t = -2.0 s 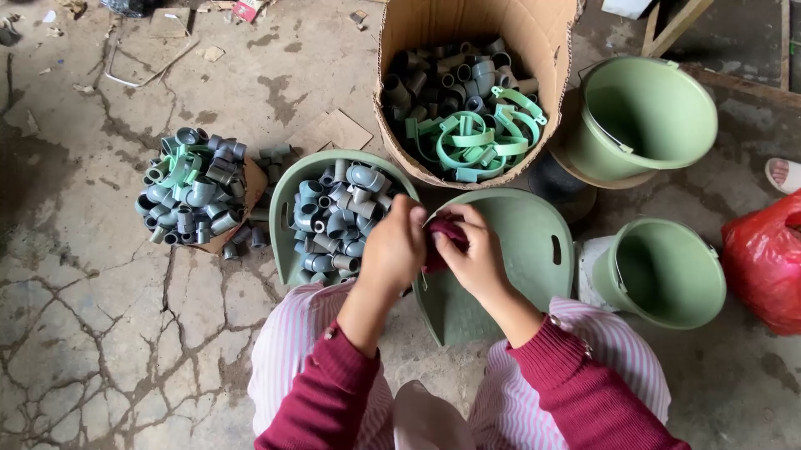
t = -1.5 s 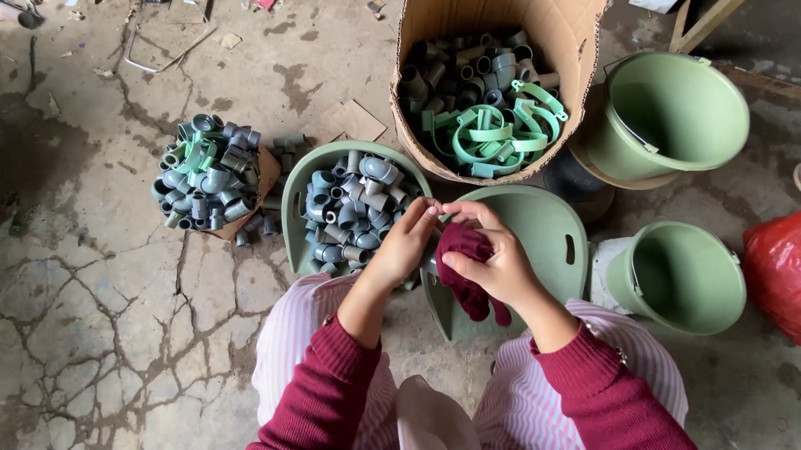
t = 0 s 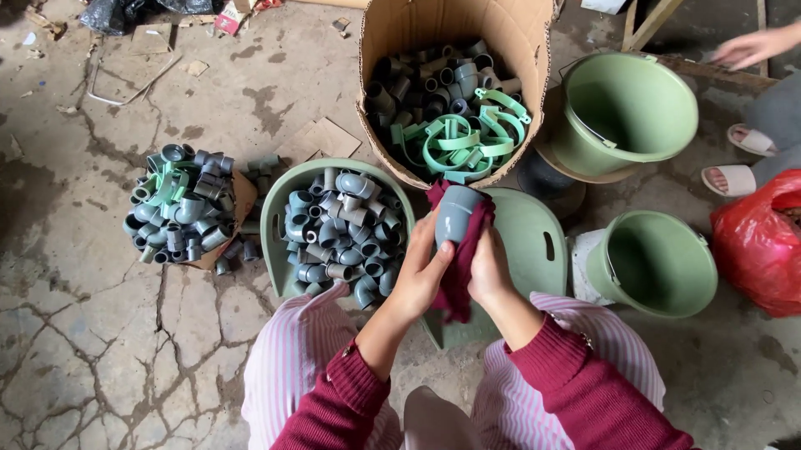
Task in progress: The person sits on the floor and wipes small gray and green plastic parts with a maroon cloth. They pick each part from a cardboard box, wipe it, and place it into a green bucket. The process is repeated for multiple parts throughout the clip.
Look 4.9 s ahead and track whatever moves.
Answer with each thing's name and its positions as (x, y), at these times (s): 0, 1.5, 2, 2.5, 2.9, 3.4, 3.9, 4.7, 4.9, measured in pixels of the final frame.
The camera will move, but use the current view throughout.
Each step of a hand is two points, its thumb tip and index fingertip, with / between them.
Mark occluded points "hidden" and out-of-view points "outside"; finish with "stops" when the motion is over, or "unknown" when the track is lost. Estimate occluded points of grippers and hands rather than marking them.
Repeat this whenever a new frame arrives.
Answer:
maroon cloth: (461, 260) (428, 257) (455, 245) (426, 255) (435, 242) (430, 265) (433, 243) (435, 247) (426, 278)
gray plastic pipe elbow: (457, 215) (417, 240) (431, 237) (406, 210) (419, 216) (416, 228) (412, 214) (395, 235) (404, 230)
left hand: (453, 240)/(446, 200) (413, 216)/(422, 234) (441, 244)/(431, 215) (384, 214)/(394, 193) (414, 221)/(410, 202) (391, 214)/(414, 200) (396, 217)/(395, 198) (361, 212)/(390, 211) (370, 219)/(402, 207)
right hand: (489, 209)/(465, 221) (424, 250)/(430, 202) (455, 207)/(441, 210) (422, 230)/(429, 209) (411, 245)/(415, 222) (414, 235)/(417, 245) (420, 234)/(431, 208) (427, 235)/(428, 229) (405, 266)/(430, 245)

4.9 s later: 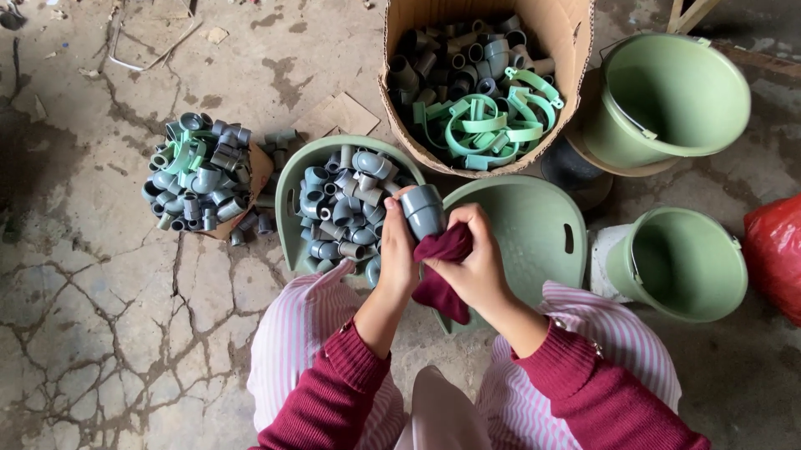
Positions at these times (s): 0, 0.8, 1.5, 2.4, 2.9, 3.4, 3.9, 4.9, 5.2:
maroon cloth: (443, 265) (436, 224) (463, 237) (457, 225) (442, 231) (460, 208) (435, 232) (482, 219) (480, 209)
gray plastic pipe elbow: (423, 214) (418, 202) (432, 237) (431, 232) (417, 217) (426, 222) (413, 227) (441, 218) (448, 220)
left hand: (388, 200)/(422, 189) (389, 196)/(410, 181) (402, 202)/(441, 186) (391, 201)/(424, 203) (404, 197)/(420, 204) (412, 202)/(424, 191) (404, 201)/(420, 197) (449, 219)/(433, 188) (438, 210)/(436, 192)
right hand: (422, 251)/(450, 231) (434, 245)/(434, 216) (457, 212)/(456, 194) (456, 226)/(460, 186) (422, 243)/(437, 184) (447, 217)/(465, 167) (422, 248)/(437, 224) (467, 197)/(471, 202) (450, 192)/(456, 202)

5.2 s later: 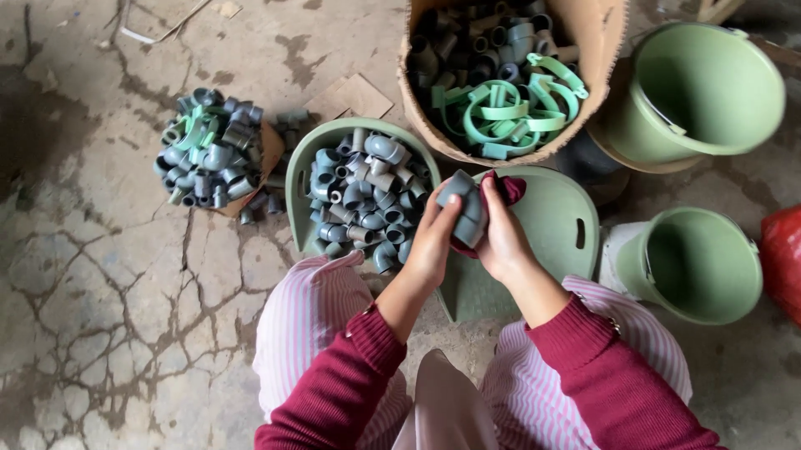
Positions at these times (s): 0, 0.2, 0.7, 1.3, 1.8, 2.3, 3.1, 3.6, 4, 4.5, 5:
maroon cloth: (498, 198) (480, 201) (459, 207) (463, 204) (538, 178) (597, 177) (512, 242) (511, 236) (513, 233) (606, 205) (550, 197)
gray plastic pipe elbow: (464, 207) (448, 212) (337, 181) (325, 149) stops
green plastic pipe clamp: (489, 116) (489, 116) (489, 116) (489, 116) (489, 109) (507, 107) (489, 238) (487, 233) (487, 241) (485, 216) (507, 223)
left hand: (455, 196)/(452, 178) (442, 200)/(438, 188) (344, 174)/(336, 193) (355, 165)/(351, 176) (483, 147)/(487, 137) (484, 133)/(474, 132) (488, 212)/(484, 244) (482, 204)/(481, 242) (490, 211)/(486, 246) (463, 189)/(472, 227) (495, 211)/(494, 247)
right hand: (469, 179)/(473, 190) (456, 192)/(461, 195) (452, 194)/(458, 193) (461, 186)/(463, 185) (563, 150)/(560, 152) (643, 138)/(618, 143) (508, 240)/(517, 217) (506, 230)/(515, 218) (505, 213)/(505, 217) (697, 185)/(633, 168) (545, 166)/(533, 182)

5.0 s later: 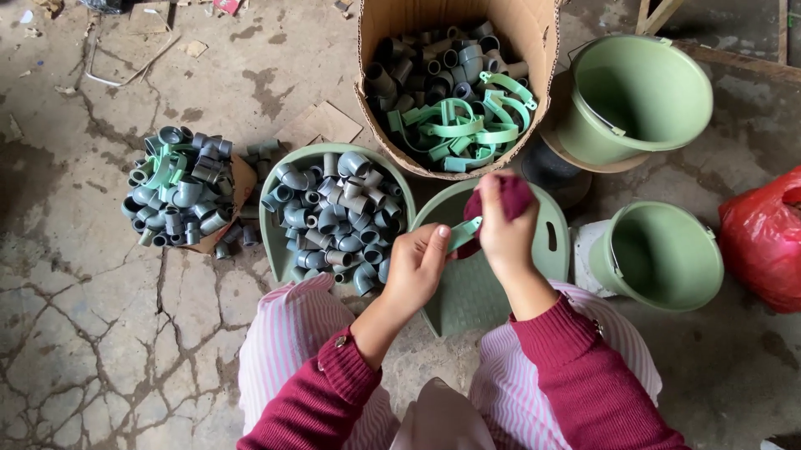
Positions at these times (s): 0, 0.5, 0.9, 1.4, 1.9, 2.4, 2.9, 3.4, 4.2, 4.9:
maroon cloth: (498, 206) (499, 218) (461, 218) (453, 229) (441, 260) (432, 264) (456, 261) (445, 240) (474, 233) (475, 216)
green plastic pipe clamp: (461, 235) (473, 231) (436, 194) (417, 230) (408, 262) (384, 248) (421, 262) (401, 206) (408, 170) (424, 193)
left hand: (447, 224)/(451, 259) (449, 231)/(459, 259) (440, 228)/(450, 215) (409, 212)/(411, 201) (389, 197)/(393, 228) (334, 196)/(358, 222) (417, 225)/(408, 249) (360, 190)/(381, 223) (368, 184)/(384, 202) (398, 206)/(408, 229)
right hand: (490, 177)/(481, 193) (511, 176)/(509, 199) (454, 188)/(446, 182) (425, 219)/(436, 208) (417, 243)/(421, 239) (412, 270)/(426, 262) (428, 264)/(443, 258) (412, 235)/(428, 231) (473, 185)/(461, 188) (465, 190)/(464, 192)

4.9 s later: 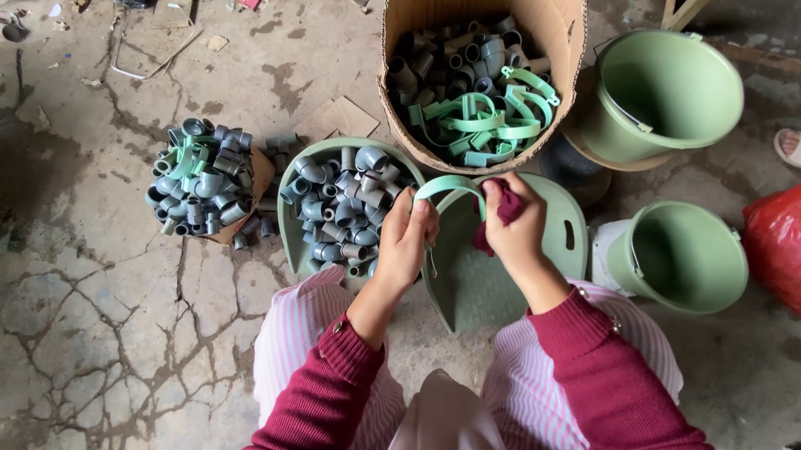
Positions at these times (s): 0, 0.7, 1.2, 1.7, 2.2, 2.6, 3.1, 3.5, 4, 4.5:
maroon cloth: (498, 210) (564, 197) (496, 220) (545, 195) (499, 251) (510, 231) (525, 206) (556, 210) (510, 241) (522, 242)
green plastic pipe clamp: (448, 186) (470, 221) (452, 207) (490, 225) (460, 223) (469, 227) (483, 234) (484, 231) (467, 249) (463, 260)
left hand: (422, 198)/(432, 221) (459, 230)/(458, 233) (475, 243)/(467, 235) (482, 257)/(481, 245) (469, 243)/(468, 234) (475, 243)/(472, 234) (481, 258)/(477, 244) (473, 255)/(473, 245) (466, 266)/(466, 255) (466, 273)/(460, 277)
right hand: (489, 184)/(487, 185) (562, 157)/(568, 169) (488, 197)/(481, 203) (552, 157)/(542, 182) (474, 241)/(473, 234) (493, 225)/(490, 217) (514, 210)/(507, 196) (541, 198)/(534, 188) (506, 245)/(487, 234) (501, 254)/(492, 243)

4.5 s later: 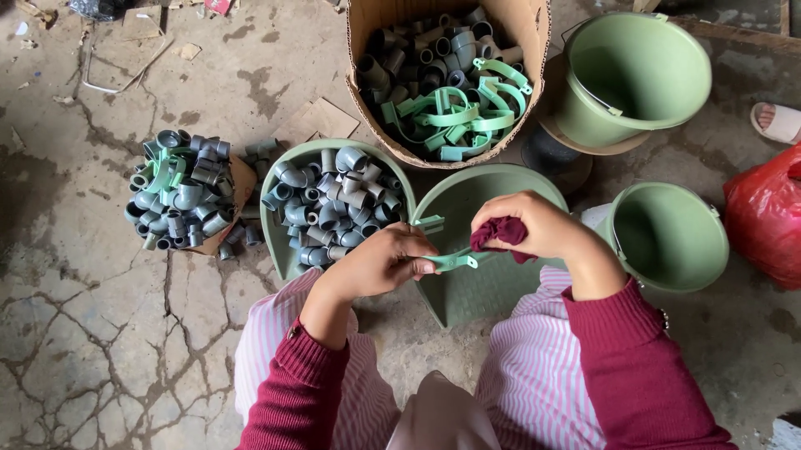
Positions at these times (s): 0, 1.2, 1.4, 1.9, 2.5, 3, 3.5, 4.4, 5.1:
maroon cloth: (501, 234) (490, 200) (474, 215) (487, 218) (454, 222) (422, 245) (488, 226) (637, 93) (452, 163)
green plastic pipe clamp: (441, 256) (447, 198) (442, 190) (447, 202) (451, 186) (417, 180) (470, 168) (623, 48) (623, 48)
left hand: (444, 269)/(439, 273) (440, 217)/(447, 228) (444, 222)/(441, 225) (431, 221)/(450, 239) (419, 206)/(433, 227) (385, 197)/(392, 219) (413, 180)/(441, 173) (441, 188)/(454, 189) (449, 187)/(460, 185)
right hand: (481, 247)/(470, 237) (473, 187)/(495, 168) (459, 187)/(481, 177) (465, 195)/(466, 190) (434, 222)/(443, 204) (416, 234)/(408, 197) (484, 224)/(467, 209) (692, 69)/(677, 69) (436, 157)/(455, 138)

